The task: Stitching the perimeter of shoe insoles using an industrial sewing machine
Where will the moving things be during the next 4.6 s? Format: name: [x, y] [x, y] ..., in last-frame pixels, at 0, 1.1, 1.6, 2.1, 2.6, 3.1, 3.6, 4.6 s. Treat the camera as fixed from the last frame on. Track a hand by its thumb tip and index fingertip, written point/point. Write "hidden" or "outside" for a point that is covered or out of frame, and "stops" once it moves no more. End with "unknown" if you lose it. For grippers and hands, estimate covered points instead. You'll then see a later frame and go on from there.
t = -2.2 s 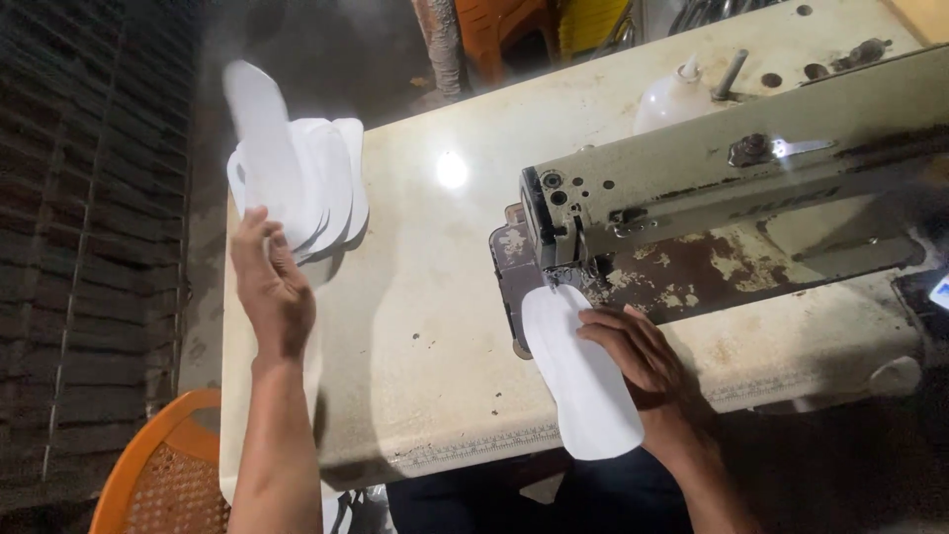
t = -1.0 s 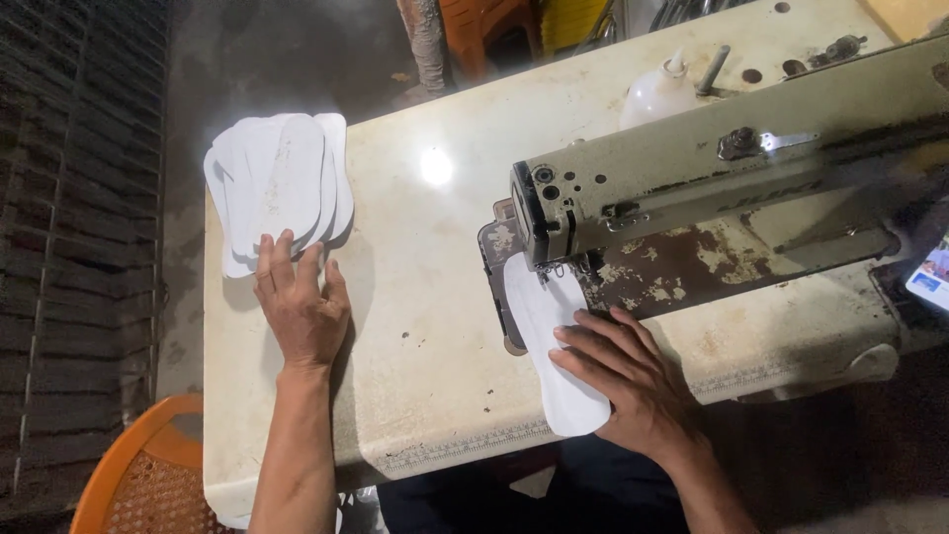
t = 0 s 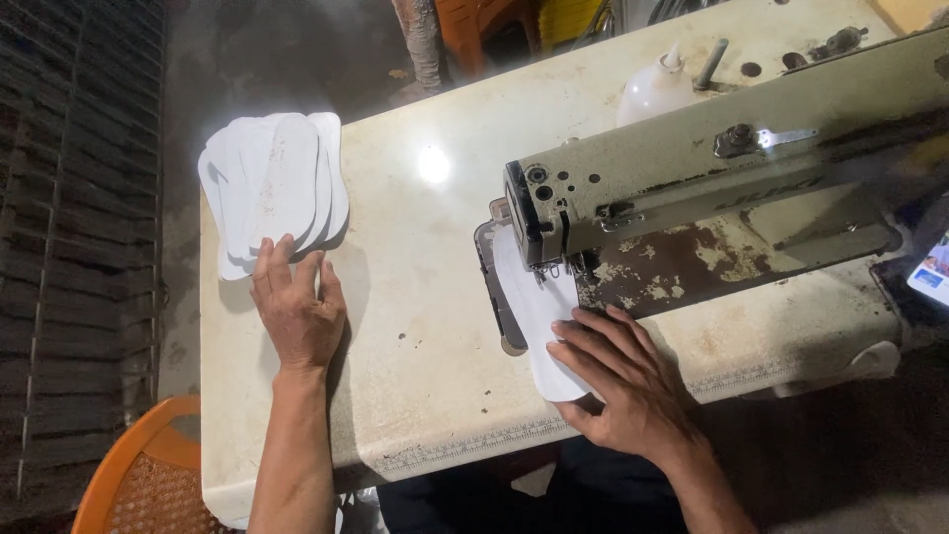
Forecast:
white insole: [541, 310] [533, 282] [528, 268] [520, 251] [515, 235] [504, 230] [471, 252] [541, 344]
left hand: [322, 266]/[320, 257] [322, 266]/[321, 258] [322, 266]/[320, 258] [351, 266]/[349, 252] [517, 246]/[530, 219] [518, 248]/[515, 246] [502, 278]/[494, 237] [588, 430]/[576, 397]
right hand: [555, 398]/[551, 346] [548, 383]/[550, 349] [543, 383]/[549, 337] [538, 384]/[549, 323] [542, 382]/[550, 322] [544, 380]/[551, 326] [548, 381]/[555, 327] [576, 366]/[567, 340]

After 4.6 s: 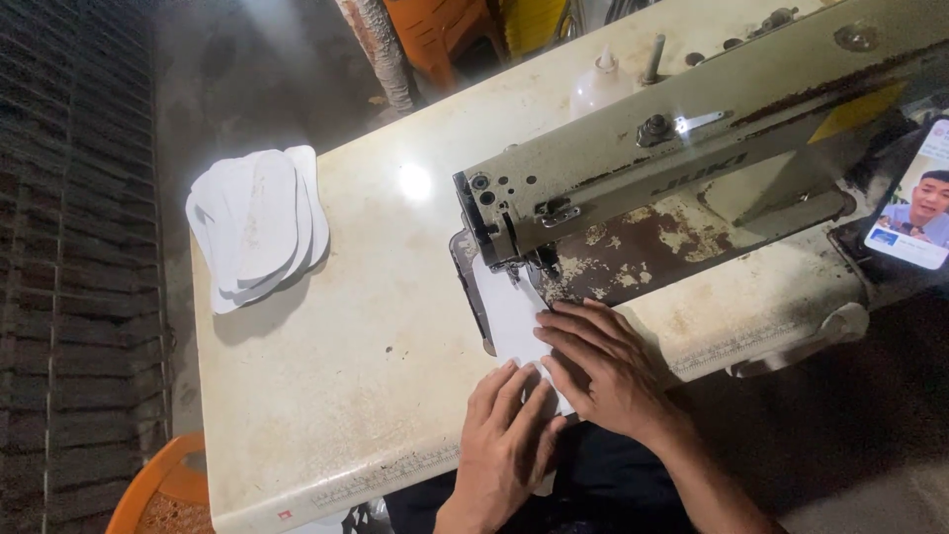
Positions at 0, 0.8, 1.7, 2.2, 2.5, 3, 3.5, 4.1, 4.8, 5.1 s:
white insole: [522, 341] [476, 314] [408, 314] [421, 271] [452, 261] [503, 272] [524, 235] stops
white insole: hidden hidden hidden outside [307, 519] [329, 387] [379, 347] [419, 366] [500, 419] [552, 425]
left hand: [563, 417]/[549, 386] [517, 437]/[517, 410] [303, 514]/[288, 507] [321, 524]/[321, 520] unknown
right hand: [546, 357]/[535, 333] [540, 352]/[534, 330] [530, 354]/[534, 326] [528, 350]/[530, 315] [531, 350]/[531, 313] [563, 355]/[561, 314] outside outside [757, 324]/[760, 285] [584, 406]/[582, 361]

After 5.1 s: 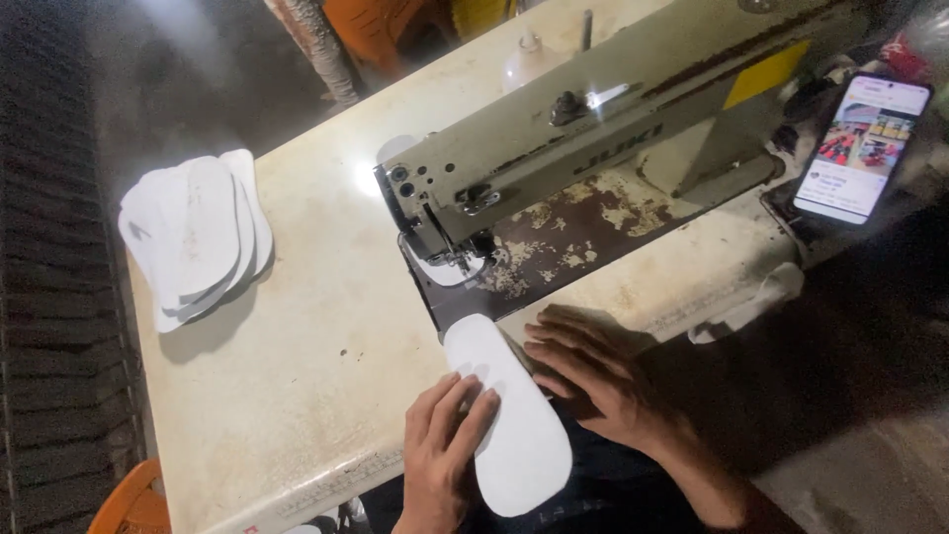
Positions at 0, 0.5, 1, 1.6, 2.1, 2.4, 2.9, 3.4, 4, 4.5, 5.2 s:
white insole: [427, 215] [427, 215] [427, 215] [364, 191] [258, 212] [157, 206] [204, 227] stops
white insole: [507, 412] [494, 369] [493, 353] [486, 343] [478, 331] [474, 323] [469, 310] [470, 300] [470, 292] [458, 277] [455, 271]
left hand: [492, 431]/[486, 392] [495, 395]/[482, 352] [471, 363]/[473, 327] [410, 267]/[396, 242] [201, 270]/[200, 247] [142, 281]/[122, 253] [469, 357]/[449, 313] [487, 378]/[470, 333] [477, 355]/[457, 305] [477, 351]/[453, 293] [472, 337]/[444, 275]
right hand: [537, 390]/[530, 346] [560, 361]/[514, 334] [521, 384]/[502, 330] [533, 375]/[497, 328] [534, 368]/[491, 339] [521, 373]/[490, 339] [498, 392]/[491, 329] [497, 386]/[496, 322] [496, 377]/[496, 326] [587, 326]/[579, 295] [894, 158]/outside

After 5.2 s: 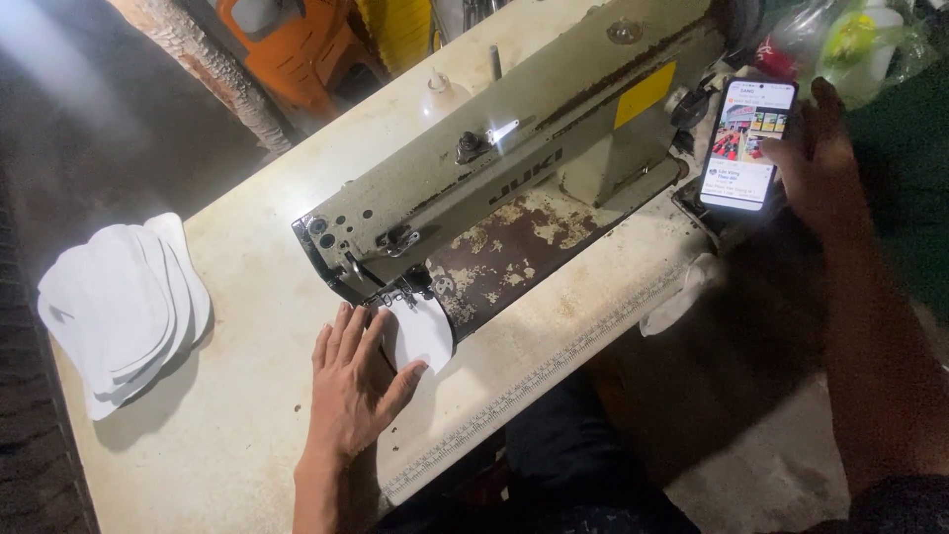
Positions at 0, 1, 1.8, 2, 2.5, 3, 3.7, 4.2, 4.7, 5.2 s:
white insole: [394, 306] [381, 295] [370, 291] [373, 284] [353, 278] [335, 294] [363, 363] [418, 375] [411, 367] [403, 354]
left hand: [420, 369]/[385, 311] [408, 347]/[380, 308] [397, 332]/[367, 287] [388, 325]/[360, 272] [380, 314]/[373, 283] [381, 329]/[363, 296] [400, 405]/[368, 363] [479, 455]/[446, 416] [467, 446]/[435, 399] [456, 434]/[422, 384]
right hand: [771, 147]/[814, 84] [800, 116]/[813, 93] [549, 314]/[545, 277] [452, 379]/[437, 334] [410, 392]/[409, 335] [415, 390]/[412, 337] [425, 388]/[414, 334] [437, 369]/[424, 345] [441, 363]/[424, 343] [444, 363]/[426, 343]

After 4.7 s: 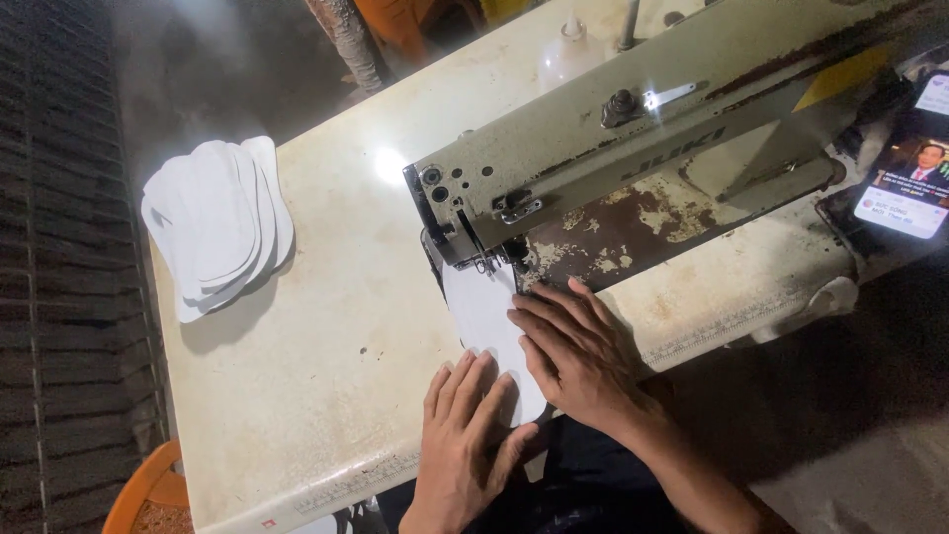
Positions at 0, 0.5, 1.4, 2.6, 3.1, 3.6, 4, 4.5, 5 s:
white insole: [491, 335] [483, 319] [479, 304] [479, 274] [474, 265] [454, 243] [444, 233] [434, 231] [415, 259]
left hand: [536, 426]/[510, 372] [526, 412]/[497, 354] [522, 384]/[486, 331] [511, 356]/[473, 283] [509, 344]/[471, 271] [463, 283]/[471, 228] [462, 271]/[474, 228] [454, 266]/[458, 226] [442, 302]/[427, 261]
right hand: [523, 337]/[508, 313] [524, 337]/[509, 313] [529, 339]/[510, 315] [521, 338]/[516, 323] [517, 339]/[512, 323] [492, 349]/[496, 311] [484, 359]/[491, 303] stops

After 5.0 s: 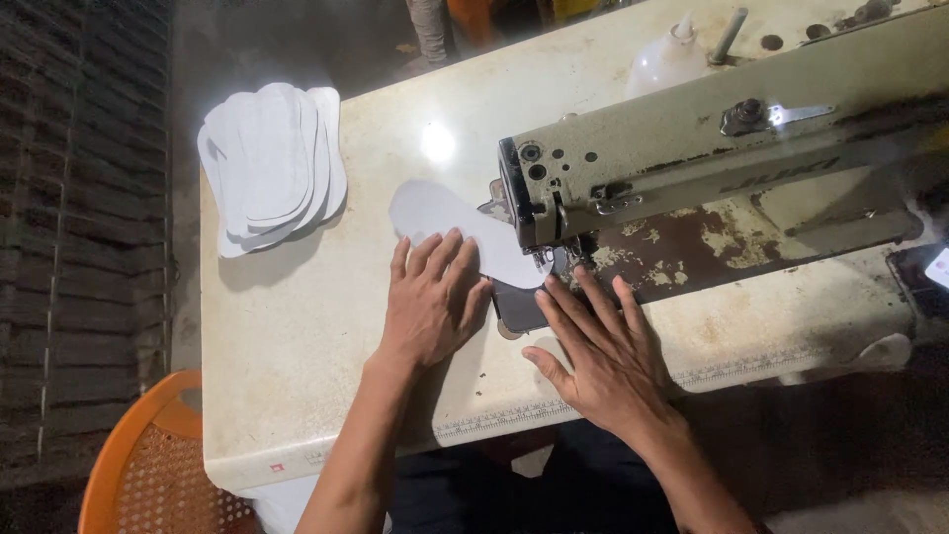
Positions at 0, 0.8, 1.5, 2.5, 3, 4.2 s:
white insole: [467, 237] [527, 326] [538, 319] [524, 289] [522, 274] [521, 241]
white insole: hidden hidden hidden hidden [270, 510] [158, 475]
left hand: [487, 285]/[477, 241] [565, 418]/[532, 365] [571, 414]/[535, 351] [179, 516]/[152, 500] [322, 478]/[298, 486] outside/[209, 483]
right hand: [525, 352]/[537, 296] [547, 343]/[552, 300] [555, 343]/[548, 310] [536, 364]/[547, 326] [543, 348]/[551, 320] [545, 340]/[552, 296]

